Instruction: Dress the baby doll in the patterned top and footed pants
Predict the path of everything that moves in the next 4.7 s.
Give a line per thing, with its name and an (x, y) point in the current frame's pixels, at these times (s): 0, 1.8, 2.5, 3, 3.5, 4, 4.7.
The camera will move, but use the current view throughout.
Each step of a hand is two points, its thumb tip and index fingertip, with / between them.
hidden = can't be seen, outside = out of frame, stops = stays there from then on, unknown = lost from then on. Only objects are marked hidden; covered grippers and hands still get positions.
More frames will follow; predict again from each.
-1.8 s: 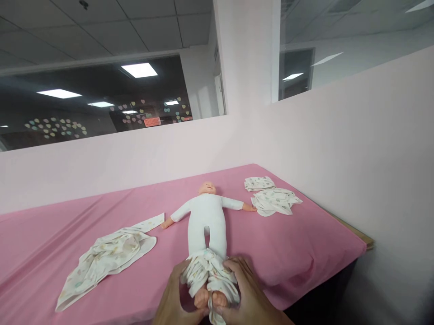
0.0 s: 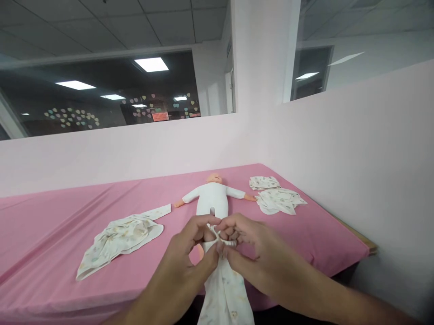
patterned baby pants: (224, 287) (206, 288) (190, 267) (162, 216) (151, 197) stops
patterned baby top: (280, 200) (280, 200) (280, 200) (280, 200) (280, 200) (271, 193) (247, 210)
left hand: (218, 240)/(218, 222) (203, 273)/(198, 279) (186, 264)/(188, 253) unknown
right hand: (224, 245)/(219, 241) (221, 295)/(214, 270) (215, 270)/(209, 255) (230, 274)/(223, 281) (265, 210)/(267, 203) (271, 174)/(271, 178) (265, 144)/(262, 148)

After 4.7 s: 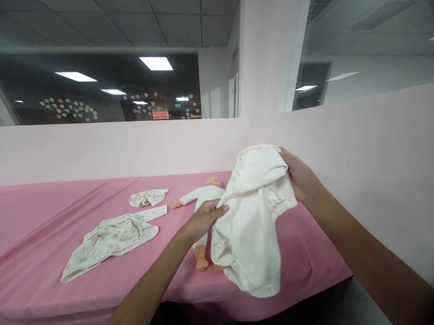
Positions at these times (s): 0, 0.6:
patterned baby top: (252, 217) (214, 243)
left hand: (229, 206)/(230, 214) (219, 198)/(219, 207)
right hand: (273, 151)/(269, 155) (237, 214)/(235, 199)

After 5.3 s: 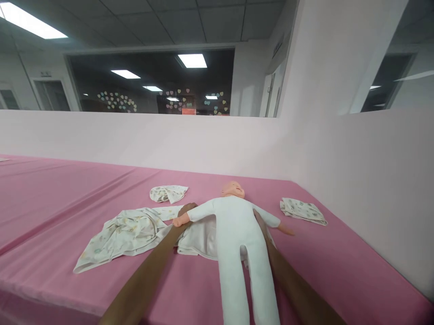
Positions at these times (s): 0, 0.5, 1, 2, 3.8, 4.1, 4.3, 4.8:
baby doll with white body: hidden hidden (236, 236) (238, 240) (229, 239) (226, 237) stops
patterned baby top: hidden (199, 237) (195, 234) (195, 226) (250, 242) stops

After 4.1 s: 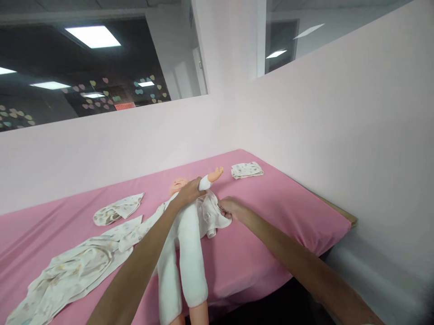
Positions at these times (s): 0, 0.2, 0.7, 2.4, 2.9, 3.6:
left hand: (205, 191)/(204, 186) (206, 191)/(204, 188) (206, 193)/(204, 188) (220, 191)/(220, 182) (220, 195)/(218, 192) (209, 194)/(209, 193)
right hand: (215, 202)/(219, 205) (217, 224)/(222, 222) (213, 233)/(218, 235) (219, 186)/(222, 185) (231, 186)/(230, 184) (218, 199)/(213, 184)

